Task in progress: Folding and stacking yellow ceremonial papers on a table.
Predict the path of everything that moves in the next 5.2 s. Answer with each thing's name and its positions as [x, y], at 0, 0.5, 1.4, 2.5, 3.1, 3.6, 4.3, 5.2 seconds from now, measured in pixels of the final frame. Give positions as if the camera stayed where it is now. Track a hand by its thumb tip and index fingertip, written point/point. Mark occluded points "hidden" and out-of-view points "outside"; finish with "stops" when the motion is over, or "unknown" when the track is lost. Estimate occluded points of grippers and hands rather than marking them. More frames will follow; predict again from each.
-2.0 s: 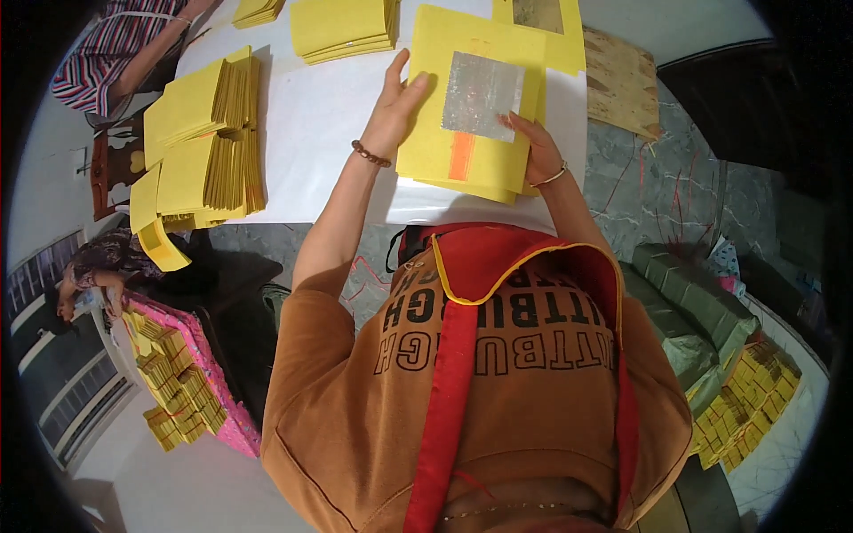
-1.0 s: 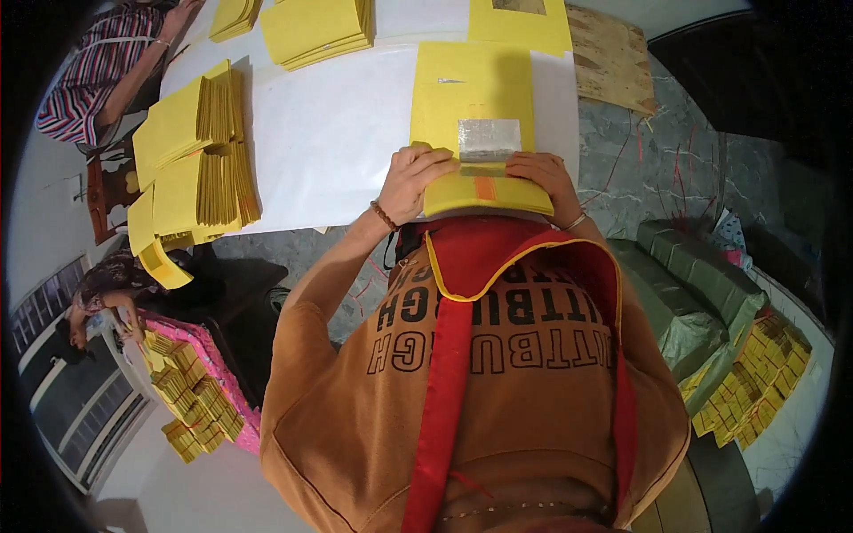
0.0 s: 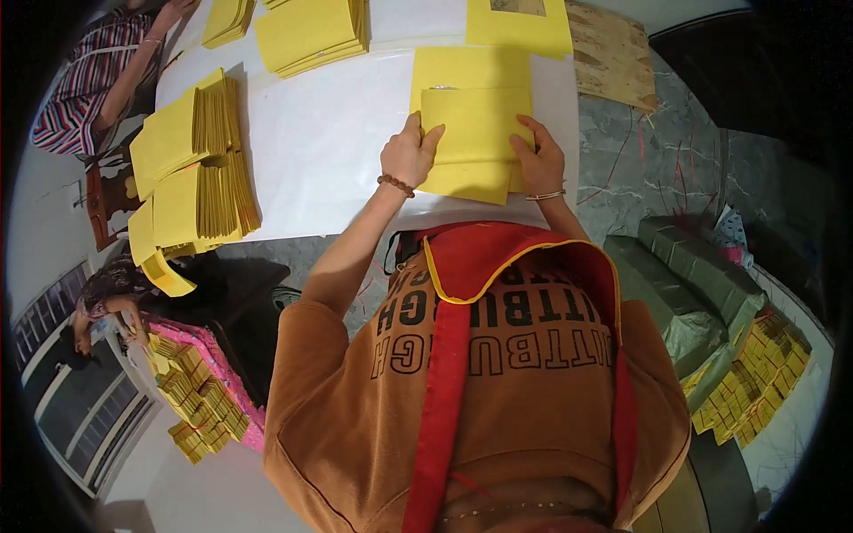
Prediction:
yellow paper bundle with silver foil: [475, 125] [476, 123] [448, 110] [318, 27] [311, 23] stops
yellow paper sheets with silver foil: hidden hidden hidden [463, 123] [463, 123] [482, 94] [506, 109] [468, 119]
left hand: [439, 129]/[422, 126] [497, 171]/[505, 130] [454, 128]/[473, 96] [340, 63]/[340, 26] [413, 109]/[397, 72] [433, 98]/[419, 72] [502, 121]/[494, 108] [446, 104]/[456, 109]
right hand: [512, 138]/[519, 120] [512, 140]/[519, 121] [541, 143]/[545, 123] [533, 149]/[539, 132] [530, 148]/[528, 134] [550, 115]/[548, 106] [486, 167]/[498, 134] [526, 130]/[511, 121]

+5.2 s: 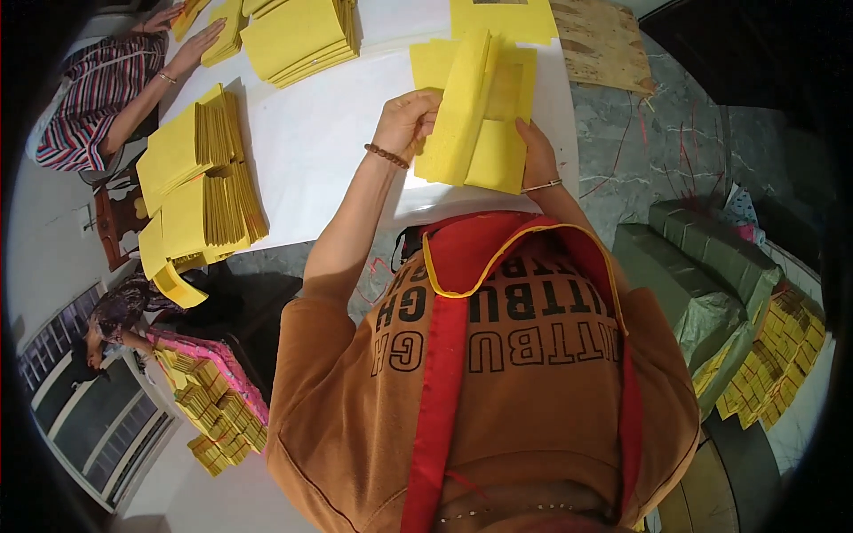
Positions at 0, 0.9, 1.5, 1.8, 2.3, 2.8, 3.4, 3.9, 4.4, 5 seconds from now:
yellow paper sheets with silver foil: [460, 111] [458, 109] [490, 112] [471, 109] [485, 107] [469, 107] [432, 107] [465, 110] stops
left hand: [436, 98]/[446, 102] [440, 110]/[452, 81] [501, 119]/[476, 118] [474, 108]/[466, 111] [481, 116]/[476, 113] [481, 110]/[473, 91] [418, 96]/[428, 78] [464, 117]/[478, 94] [466, 94]/[470, 94] [454, 98]/[460, 98]
right hand: [519, 117]/[503, 110] [498, 134]/[496, 112] [486, 139]/[486, 118] [494, 132]/[488, 115] [499, 122]/[488, 113] [482, 130]/[475, 113] [519, 127]/[519, 108] [510, 145]/[514, 119] [476, 149]/[475, 121] [521, 118]/[514, 103]

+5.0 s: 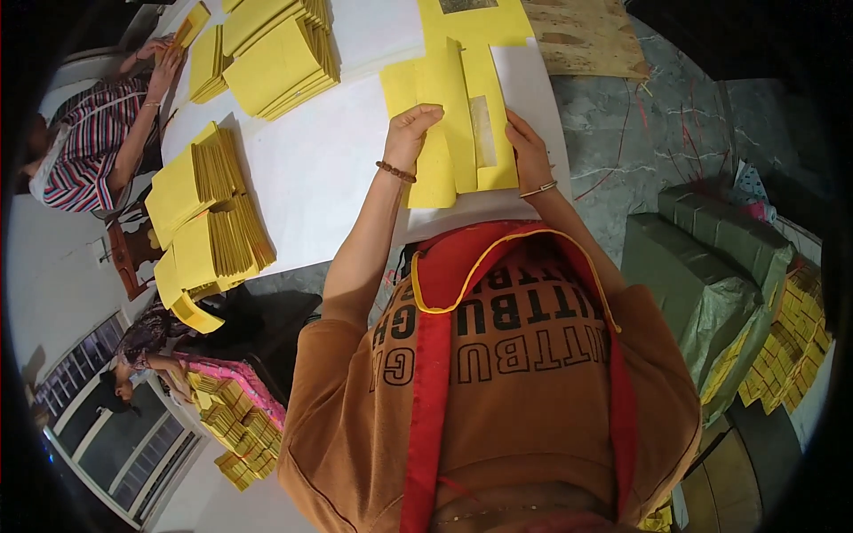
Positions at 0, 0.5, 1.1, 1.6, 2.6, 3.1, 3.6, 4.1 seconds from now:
yellow paper sheets with silver foil: [445, 125] [446, 126] [452, 124] [453, 125] [454, 119] [475, 119] outside outside
left hand: [437, 113]/[443, 112] [435, 111]/[442, 112] [438, 116]/[437, 115] [443, 126]/[449, 103] [451, 131]/[461, 110] [481, 139]/[458, 86] [387, 133]/[386, 112] [396, 151]/[397, 132]
right hand: [507, 125]/[499, 110] [506, 126]/[496, 112] [509, 122]/[499, 109] [507, 125]/[497, 111] [511, 124]/[504, 110] [498, 121]/[483, 108] outside/[548, 1] outside

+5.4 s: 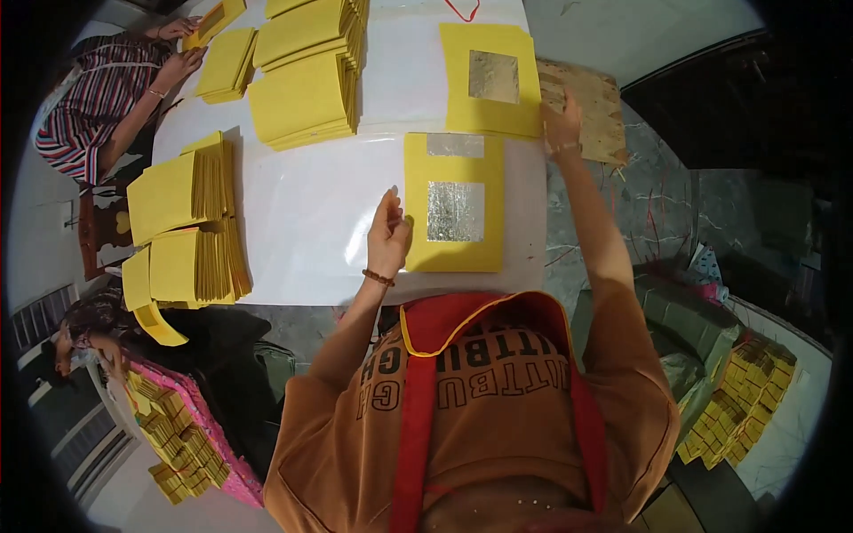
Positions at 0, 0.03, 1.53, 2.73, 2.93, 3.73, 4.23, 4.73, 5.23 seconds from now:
yellow paper bundle with silver foil: [454, 212] [454, 212] [462, 202] [462, 199] [468, 201] [464, 205] [473, 203] stops
left hand: [406, 220]/[394, 193] [408, 222]/[395, 195] [459, 206]/[458, 198] [450, 194]/[455, 197] [457, 195]/[459, 198] [466, 205]/[467, 186] [489, 210]/[472, 176] [466, 198]/[463, 194] [480, 204]/[472, 182]
right hand: [539, 107]/[560, 89] [539, 115]/[560, 97] [468, 255]/[467, 230] [499, 210]/[481, 200] [479, 221]/[477, 203] [463, 246]/[474, 206] [451, 261]/[476, 199] [460, 260]/[479, 200] [450, 266]/[475, 200]

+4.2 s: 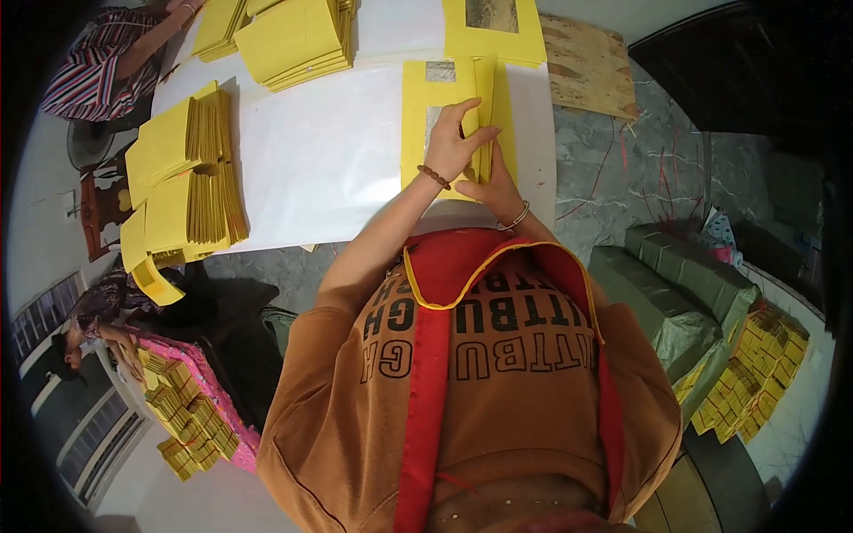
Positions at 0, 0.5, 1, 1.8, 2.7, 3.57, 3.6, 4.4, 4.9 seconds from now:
left hand: [494, 133]/[475, 101] [470, 123]/[467, 121] [485, 127]/[475, 107] [484, 126]/[481, 109] [492, 134]/[477, 116] [482, 130]/[478, 111] [484, 131]/[478, 112] [472, 127]/[472, 114] [483, 131]/[477, 115]

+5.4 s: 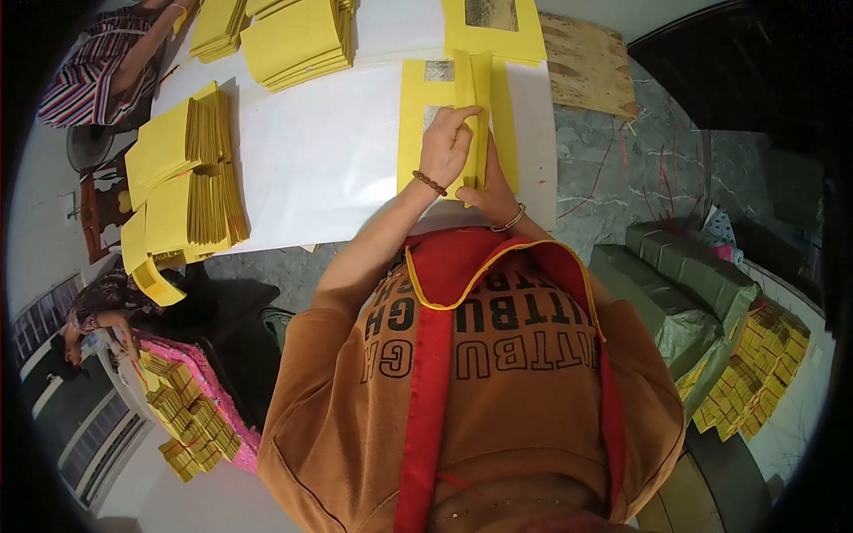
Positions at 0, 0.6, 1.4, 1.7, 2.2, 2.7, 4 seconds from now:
yellow paper bundle with silver foil: [471, 124] [472, 124] [472, 124] [471, 124] [469, 124] [468, 126] [456, 139]
left hand: [475, 125]/[473, 108] [482, 131]/[473, 117] [486, 129]/[478, 116] [478, 126]/[474, 115] [473, 125]/[473, 115] [480, 128]/[473, 119] [453, 122]/[451, 107]
right hand: [455, 191]/[477, 123] [457, 191]/[483, 123] [453, 191]/[482, 125] [457, 190]/[482, 122] [453, 188]/[481, 124] [463, 179]/[487, 122] [485, 127]/[466, 123]

